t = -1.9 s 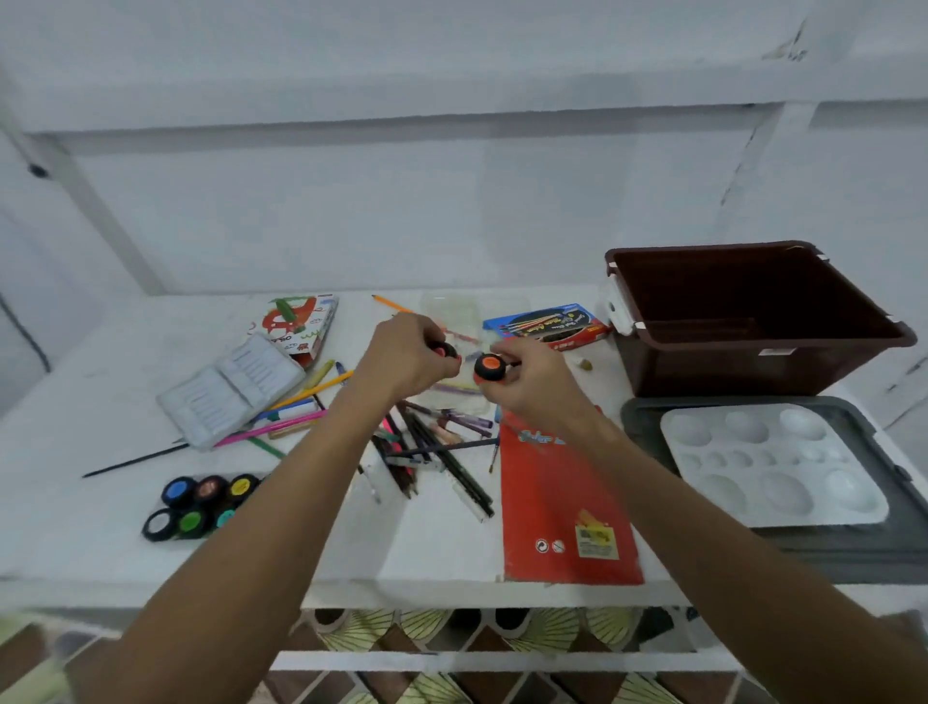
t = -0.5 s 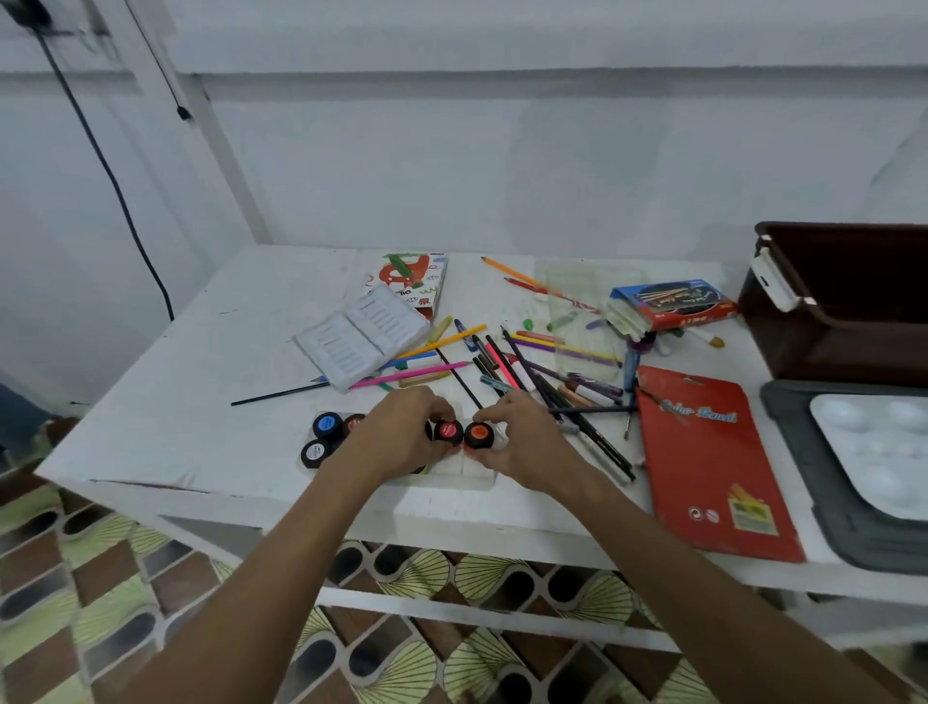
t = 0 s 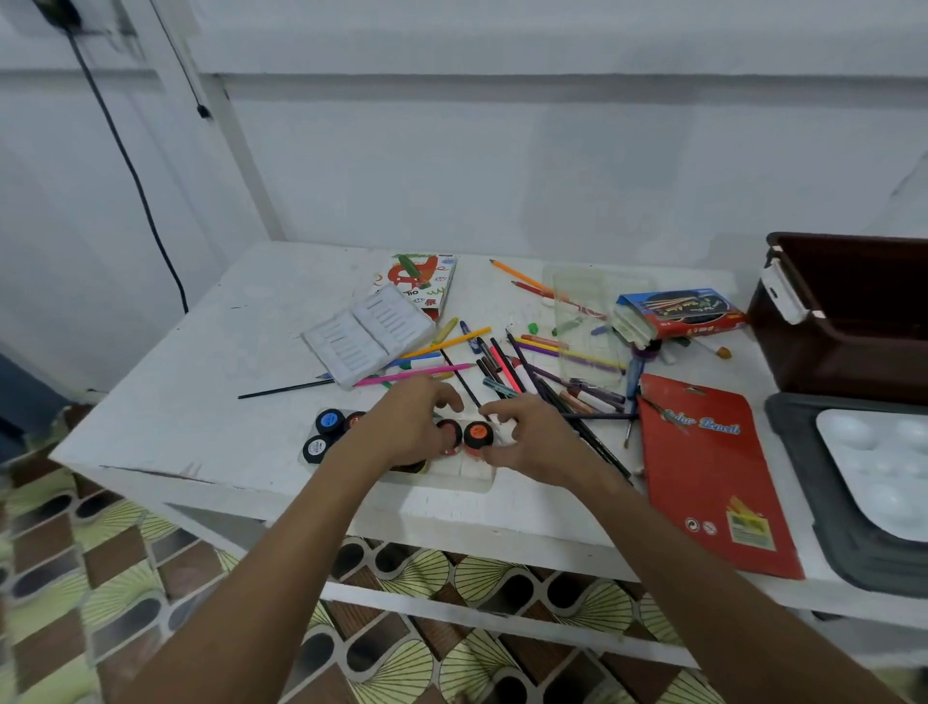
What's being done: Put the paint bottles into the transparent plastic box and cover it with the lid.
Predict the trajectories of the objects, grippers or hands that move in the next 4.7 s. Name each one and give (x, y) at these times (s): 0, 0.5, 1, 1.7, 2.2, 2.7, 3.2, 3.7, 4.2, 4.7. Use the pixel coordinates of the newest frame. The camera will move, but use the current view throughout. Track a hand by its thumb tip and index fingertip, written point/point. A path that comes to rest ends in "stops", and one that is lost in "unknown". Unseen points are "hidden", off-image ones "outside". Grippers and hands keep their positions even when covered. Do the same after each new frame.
black paint bottle: hidden hidden (643, 384) (578, 346) (440, 411) (441, 450) (440, 461) stops
purple paint bottle: hidden hidden (649, 344) (619, 364) (484, 438) (476, 458) (474, 465) stops
left hand: (459, 429)/(464, 403) (628, 409)/(624, 369) (665, 401)/(655, 366) (588, 341)/(590, 331) (461, 429)/(454, 412) (451, 468)/(454, 442) (456, 427)/(461, 404) (450, 431)/(458, 416) (418, 459)/(410, 439) (373, 433)/(387, 416)
right hand: (475, 449)/(477, 407) (674, 363)/(676, 356) (644, 346)/(665, 337) (615, 380)/(619, 361) (478, 461)/(479, 431) (466, 480)/(470, 430) (471, 440)/(467, 408) (483, 440)/(457, 416) (463, 434)/(449, 408) (436, 452)/(428, 424)

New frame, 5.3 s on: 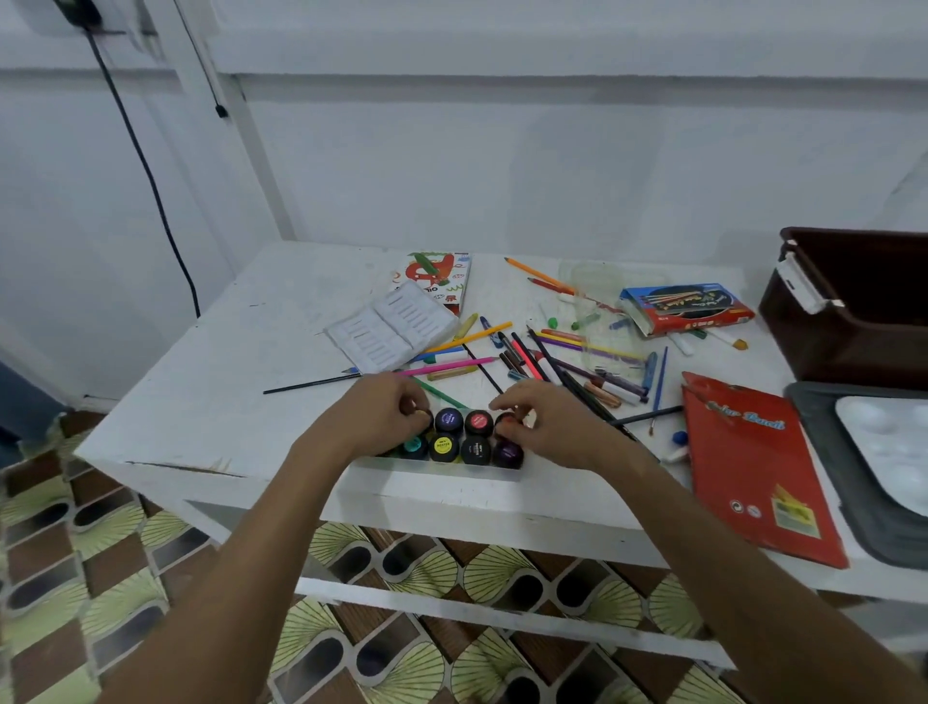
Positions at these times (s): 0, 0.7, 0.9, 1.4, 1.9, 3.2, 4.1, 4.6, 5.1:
red paint bottle: (478, 422) (478, 422) (478, 422) (478, 422) (478, 422) (478, 422) (478, 422) (478, 422) (475, 399)
orange paint bottle: (508, 424) (508, 421) (508, 420) (508, 417) (508, 417) (508, 417) (508, 417) (508, 417) (503, 398)
black paint bottle: (476, 450) (476, 450) (476, 450) (476, 450) (476, 450) (476, 450) (476, 450) (476, 450) (478, 425)
purple paint bottle: (508, 454) (508, 454) (508, 454) (508, 454) (508, 454) (508, 454) (508, 454) (508, 454) (510, 424)
transparent paint box: (434, 440) (434, 440) (434, 440) (434, 440) (434, 440) (434, 440) (434, 440) (434, 440) (432, 421)
transparent paint box lid: (606, 318) (606, 318) (608, 316) (524, 347) (459, 366) (437, 425) (438, 421) stops
left hand: (429, 415)/(427, 408) (602, 334)/(584, 348) (598, 340)/(585, 337) (534, 360)/(503, 323) (417, 354)/(376, 314) (380, 459)/(369, 383) (361, 437)/(329, 424) (362, 433)/(343, 416) (383, 456)/(372, 426)
right hand: (495, 424)/(487, 404) (623, 351)/(643, 350) (617, 361)/(630, 354) (566, 374)/(566, 341) (546, 354)/(533, 321) (493, 479)/(506, 398) (497, 455)/(531, 432) (498, 451)/(504, 437) (489, 444)/(493, 417)

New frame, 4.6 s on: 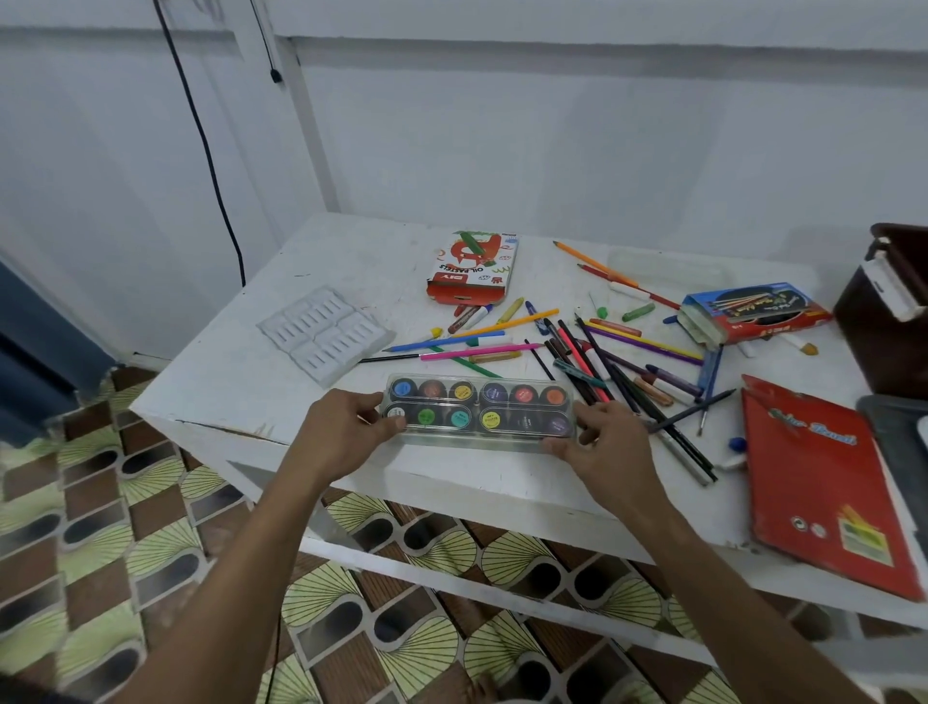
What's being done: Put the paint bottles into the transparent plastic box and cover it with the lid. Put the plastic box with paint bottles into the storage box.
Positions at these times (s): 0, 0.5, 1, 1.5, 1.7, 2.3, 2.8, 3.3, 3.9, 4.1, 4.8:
red paint bottle: (523, 395) (523, 387) (788, 246) outside outside outside outside outside outside outside outside
orange paint bottle: (554, 396) (553, 388) (834, 248) outside outside hidden hidden outside hidden hidden hidden
black paint bottle: (525, 422) (526, 414) (797, 276) outside outside outside outside outside outside outside outside
purple paint bottle: (558, 425) (558, 415) (840, 282) outside outside hidden hidden hidden hidden hidden hidden
transparent paint box: (478, 415) (478, 405) (729, 264) outside outside outside outside outside outside outside outside
transparent paint box lid: (478, 405) (477, 397) (707, 261) outside outside outside outside outside outside outside outside
left hand: (405, 411)/(385, 393) (425, 436)/(414, 406) (640, 304)/(622, 271) outside outside (926, 315)/(902, 293) (905, 333)/(878, 311) (902, 324)/(876, 308) (901, 324)/(878, 309) (904, 310)/(887, 304) (777, 223)/(760, 220)
right hand: (542, 441)/(550, 428) (533, 434)/(539, 407) (788, 313)/(807, 281) outside outside outside outside outside outside outside (904, 219)/(873, 216)

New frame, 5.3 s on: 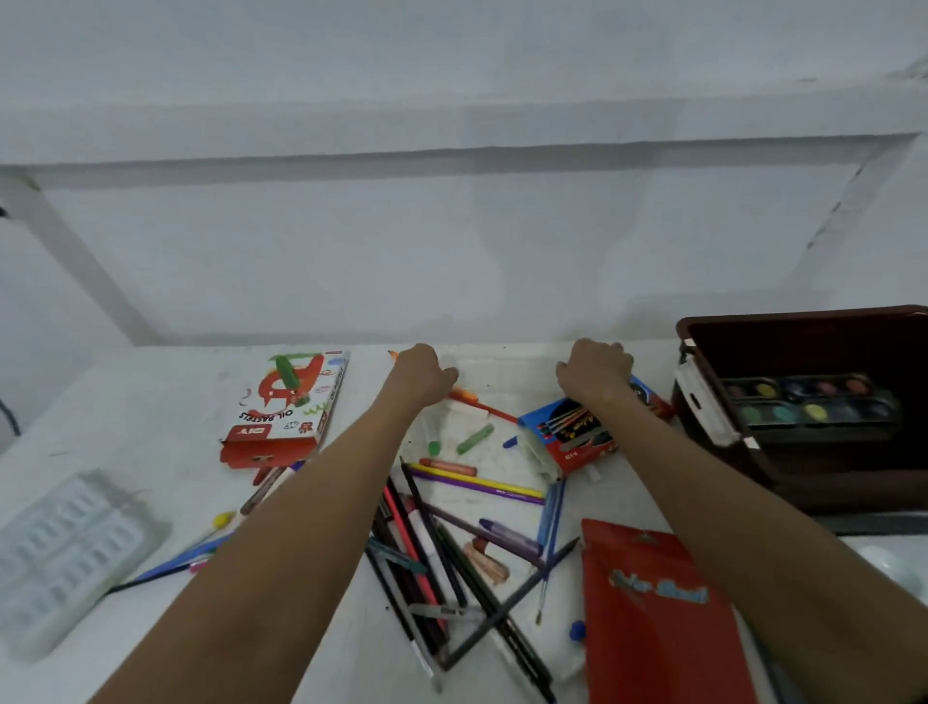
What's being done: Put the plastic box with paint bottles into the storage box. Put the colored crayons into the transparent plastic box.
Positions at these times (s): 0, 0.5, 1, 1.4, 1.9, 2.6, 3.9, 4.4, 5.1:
transparent crayon box: (505, 377) (464, 364) (280, 629) outside (243, 696) (217, 703) stops
yellow crayon with white wrapper: (206, 534) (206, 534) (206, 534) (206, 534) (206, 534) (209, 529) (184, 634) (192, 654) (205, 654)
green crayon with white wrapper: hidden hidden hidden (235, 552) (235, 552) (235, 552) (203, 638) (205, 660) (220, 656)
left hand: (454, 369)/(437, 371) (392, 375)/(382, 366) (200, 632)/(198, 608) outside/(163, 645) (187, 666)/(213, 610) (191, 535)/(190, 507) (160, 651)/(168, 650) (166, 651)/(182, 612) (180, 654)/(194, 623)
right hand: (568, 359)/(581, 361) (531, 354)/(545, 334) (391, 605)/(399, 602) (351, 694)/(382, 616) (351, 658)/(358, 637) (263, 535)/(266, 516) (172, 663)/(210, 609) (186, 669)/(193, 621) (186, 675)/(207, 614)

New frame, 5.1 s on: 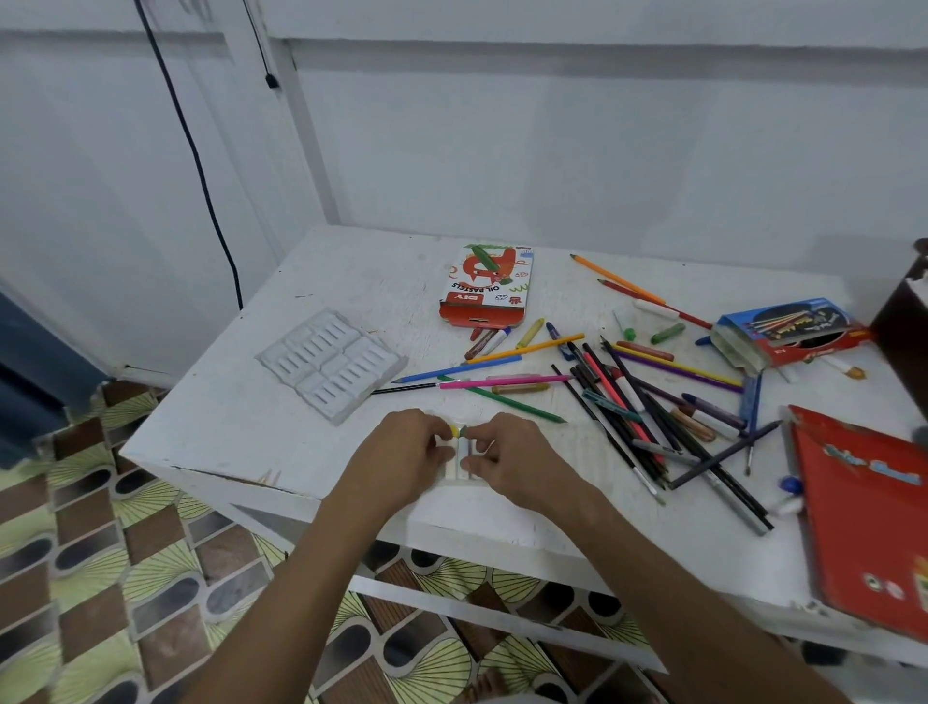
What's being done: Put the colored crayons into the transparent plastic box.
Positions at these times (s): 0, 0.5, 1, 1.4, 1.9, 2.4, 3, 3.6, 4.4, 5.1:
blue crayon with white wrapper: (494, 341) (494, 341) (494, 341) (502, 334) (504, 335) (470, 412) (475, 434) (479, 444) (480, 450) (485, 442)
red crayon with white wrapper: (625, 389) (625, 389) (625, 386) (625, 385) (629, 376) (498, 415) (492, 448) stops
left hand: (453, 437)/(452, 423) (454, 443)/(455, 433) (490, 354)/(486, 347) (500, 333)/(485, 346) (494, 340)/(487, 341) (475, 424)/(462, 403) (483, 429)/(469, 428) (486, 431)/(480, 406) (488, 448)/(482, 420) (637, 408)/(627, 393)
right hand: (460, 452)/(462, 419) (460, 453)/(460, 417) (562, 378)/(563, 361) (629, 391)/(635, 396) (632, 384)/(642, 396) (501, 416)/(504, 419) (497, 437)/(504, 444) (491, 454)/(483, 420) (488, 456)/(487, 419) (695, 412)/(688, 400)

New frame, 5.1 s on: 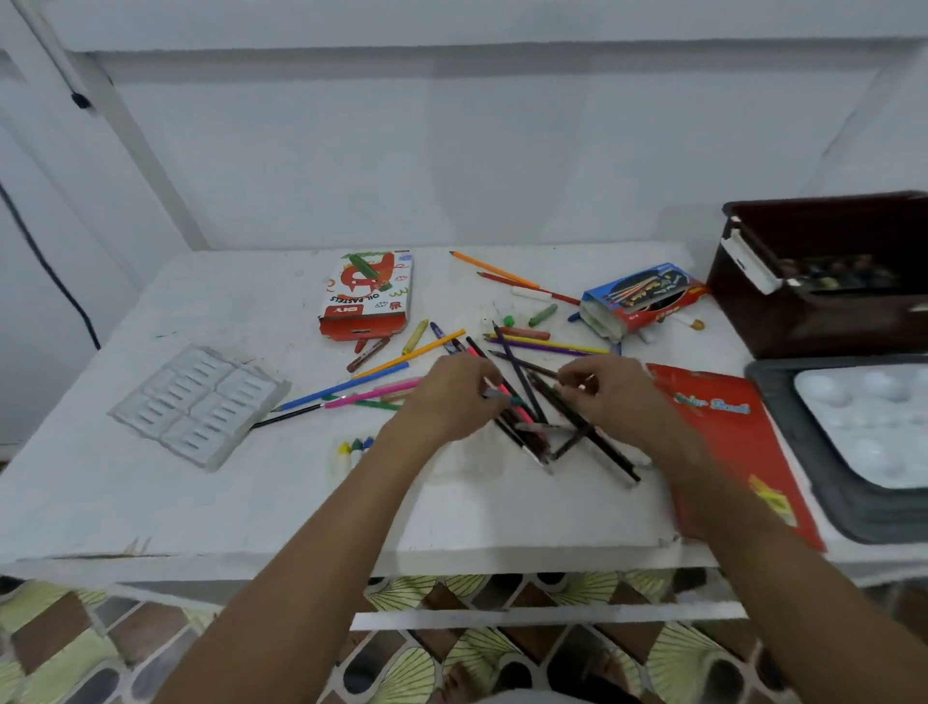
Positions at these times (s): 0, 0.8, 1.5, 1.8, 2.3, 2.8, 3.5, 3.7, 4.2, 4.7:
brown crayon with white wrapper: hidden (579, 389) (437, 370) (371, 433) (397, 445) (398, 459) stops
orange crayon with white wrapper: (652, 453) (661, 448) (513, 386) (423, 436) (410, 440) (409, 449) (412, 461) stops
left hand: (510, 393)/(502, 380) (586, 394)/(585, 381) (450, 366)/(448, 353) (385, 437)/(385, 423) (406, 444)/(402, 429) (403, 444)/(404, 429) (403, 450)/(406, 426) (400, 449)/(406, 423) (407, 437)/(404, 418) (477, 325)/(482, 309)
right hand: (562, 387)/(556, 376) (643, 448)/(630, 436) (507, 394)/(504, 388) (425, 446)/(412, 435) (419, 463)/(404, 446) (408, 446)/(419, 450) (405, 456)/(400, 427) (407, 460)/(399, 439) (423, 442)/(417, 420) (546, 331)/(541, 321)

